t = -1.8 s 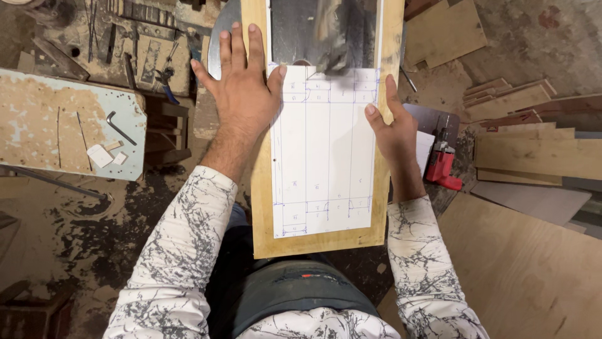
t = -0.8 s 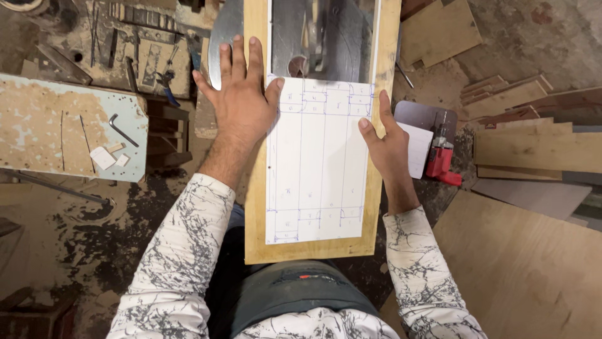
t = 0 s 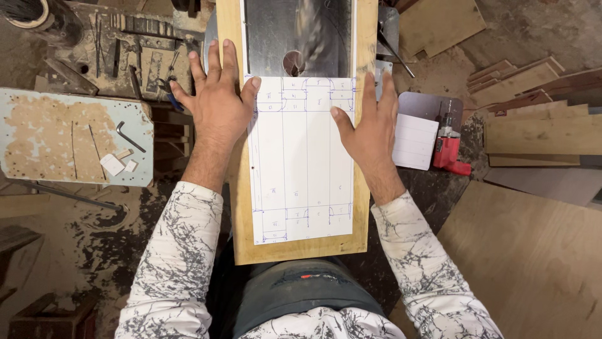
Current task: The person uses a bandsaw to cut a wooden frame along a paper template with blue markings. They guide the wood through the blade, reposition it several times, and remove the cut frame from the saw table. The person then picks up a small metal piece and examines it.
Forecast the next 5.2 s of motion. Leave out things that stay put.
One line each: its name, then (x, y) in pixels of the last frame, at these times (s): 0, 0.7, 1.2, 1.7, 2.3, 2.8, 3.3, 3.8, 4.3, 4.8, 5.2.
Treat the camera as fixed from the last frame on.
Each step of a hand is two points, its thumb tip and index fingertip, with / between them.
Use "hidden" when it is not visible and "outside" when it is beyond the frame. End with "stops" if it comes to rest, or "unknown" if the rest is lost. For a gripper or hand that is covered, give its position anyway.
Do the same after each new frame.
left hand: (256, 79)/(227, 43) (254, 74)/(221, 34) (255, 74)/(211, 36) (242, 147)/(245, 152) (243, 144)/(248, 151) (243, 144)/(248, 151) (244, 146)/(247, 152) (245, 146)/(247, 153) (246, 146)/(249, 151) (248, 150)/(253, 153) (257, 153)/(264, 154)
right hand: (335, 111)/(367, 76) (322, 96)/(351, 65) (322, 96)/(351, 66) (322, 96)/(352, 66) (322, 96)/(351, 67) (322, 97)/(353, 67) (323, 97)/(352, 67) (323, 97)/(354, 67) (323, 94)/(353, 63) (321, 92)/(349, 60) (324, 86)/(347, 53)

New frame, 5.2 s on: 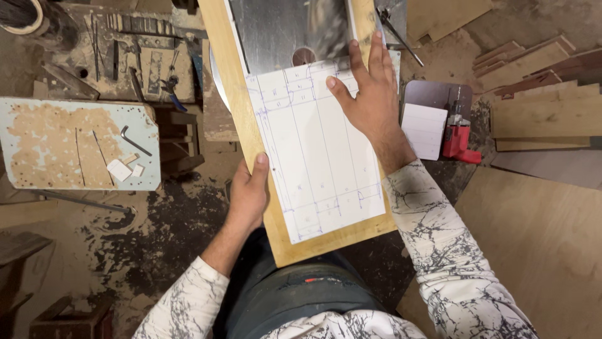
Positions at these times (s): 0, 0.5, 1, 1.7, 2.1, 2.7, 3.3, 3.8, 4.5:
wooden board with paper template: (303, 73) (307, 79) (309, 80) (304, 80) (307, 74) (310, 67) stops
left hand: (262, 157)/(270, 155) (306, 170)/(319, 172) (329, 171)/(347, 173) (306, 173)/(321, 175) (285, 164)/(298, 166) (283, 157)/(293, 159) (285, 154)/(294, 152) (289, 153)/(298, 155) (326, 160)/(344, 175)
right hand: (330, 83)/(354, 45) (336, 72)/(346, 41) (339, 66)/(341, 39) (338, 72)/(342, 32) (338, 71)/(354, 35) (339, 67)/(359, 31) (340, 66)/(356, 24) (338, 64)/(359, 28) (347, 64)/(355, 23)

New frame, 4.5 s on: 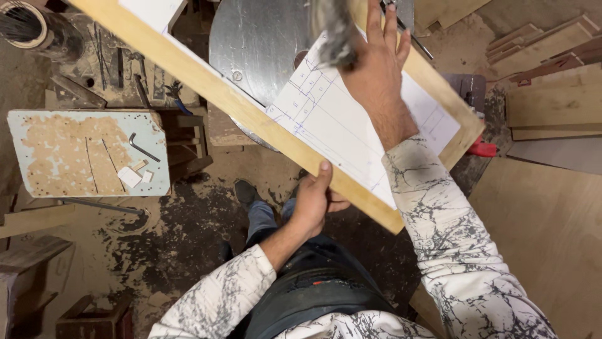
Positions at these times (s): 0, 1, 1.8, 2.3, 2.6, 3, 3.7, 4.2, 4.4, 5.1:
wooden board with paper template: (303, 68) (282, 81) (283, 78) (281, 79) (279, 79) (279, 76) (280, 75) stops
left hand: (325, 162)/(344, 176) (319, 164)/(282, 99) (313, 170)/(283, 99) (313, 173)/(283, 102) (314, 173)/(282, 101) (314, 170)/(282, 98) (316, 168)/(281, 97) (315, 167)/(282, 97) (316, 167)/(282, 97) (313, 165)/(274, 92)
right hand: (339, 63)/(343, 20) (289, 47)/(303, 15) (300, 54)/(314, 9) (290, 43)/(315, 1) (288, 43)/(310, 9) (286, 40)/(299, 6) (287, 36)/(308, 17) (302, 33)/(304, 6) (288, 34)/(302, 11) (301, 30)/outside

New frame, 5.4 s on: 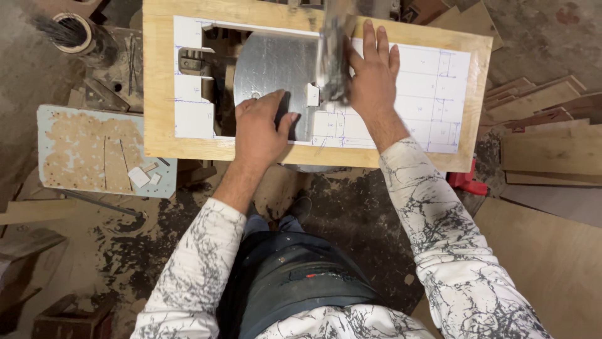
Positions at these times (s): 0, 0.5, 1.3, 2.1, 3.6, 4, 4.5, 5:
wooden board with paper template: (320, 87) (328, 96) (357, 90) (323, 90) (310, 95) (309, 93) stops
small paper-covered wood offcut: (313, 95) (293, 104) (155, 178) (137, 166) stops
left hand: (299, 122)/(282, 90) (296, 121)/(290, 91) (170, 175)/(153, 177) (214, 183)/(206, 176) (289, 152)/(225, 125) (289, 150)/(225, 125) (288, 150)/(225, 123) (284, 145)/(222, 114)
right hand: (348, 75)/(349, 45) (353, 83)/(361, 54) (374, 75)/(382, 65) (363, 83)/(358, 48) (338, 74)/(337, 62) (333, 71)/(336, 64) (345, 74)/(337, 56) (338, 71)/(340, 63)

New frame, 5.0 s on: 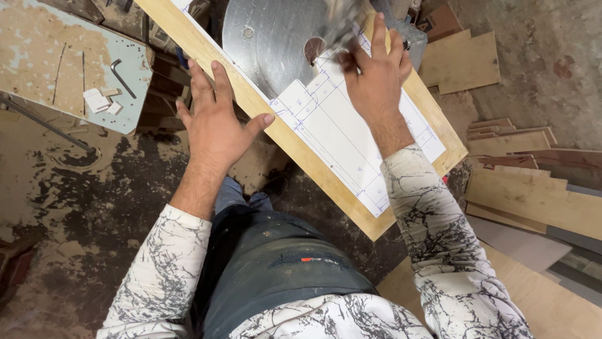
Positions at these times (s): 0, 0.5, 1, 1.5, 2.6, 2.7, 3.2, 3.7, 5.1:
wooden board with paper template: (309, 68) (309, 64) (309, 66) (313, 65) (312, 64) (311, 64) (310, 57) stops
left hand: (272, 119)/(211, 64) (267, 106)/(210, 46) (264, 103)/(210, 39) (260, 96)/(214, 22) (264, 71)/outside (263, 69)/outside (262, 55)/outside (262, 48)/outside (240, 97)/(232, 106)
right hand: (346, 59)/(349, 51) (342, 61)/(347, 49) (344, 61)/(349, 46) (346, 66)/(353, 43) (342, 80)/(353, 62) (341, 81)/(351, 74) (338, 79)/(354, 58) (335, 83)/(355, 63) (337, 86)/(356, 69)

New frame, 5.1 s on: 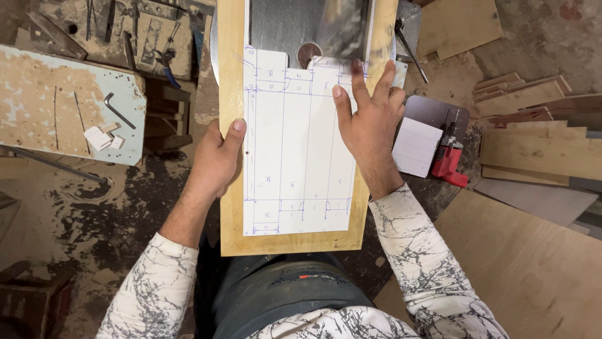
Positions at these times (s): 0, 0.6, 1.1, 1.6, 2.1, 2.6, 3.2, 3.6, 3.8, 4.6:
wooden board with paper template: (305, 64) (306, 62) (306, 60) (306, 57) (306, 57) (304, 65) (307, 88) (300, 84) (295, 76) (306, 63)
left hand: (240, 122)/(234, 127) (242, 120)/(234, 126) (244, 118)/(237, 125) (243, 116)/(235, 123) (243, 112)/(238, 121) (252, 141)/(254, 142) (299, 173)/(308, 170) (257, 161)/(268, 164) (222, 135)/(228, 144) (241, 36)/outside
right hand: (336, 92)/(354, 68) (337, 89)/(354, 70) (338, 86)/(355, 63) (338, 84)/(354, 62) (338, 84)/(356, 61) (338, 84)/(347, 60) (345, 86)/(347, 69) (356, 92)/(364, 63) (350, 110)/(359, 84) (304, 149)/(344, 108)

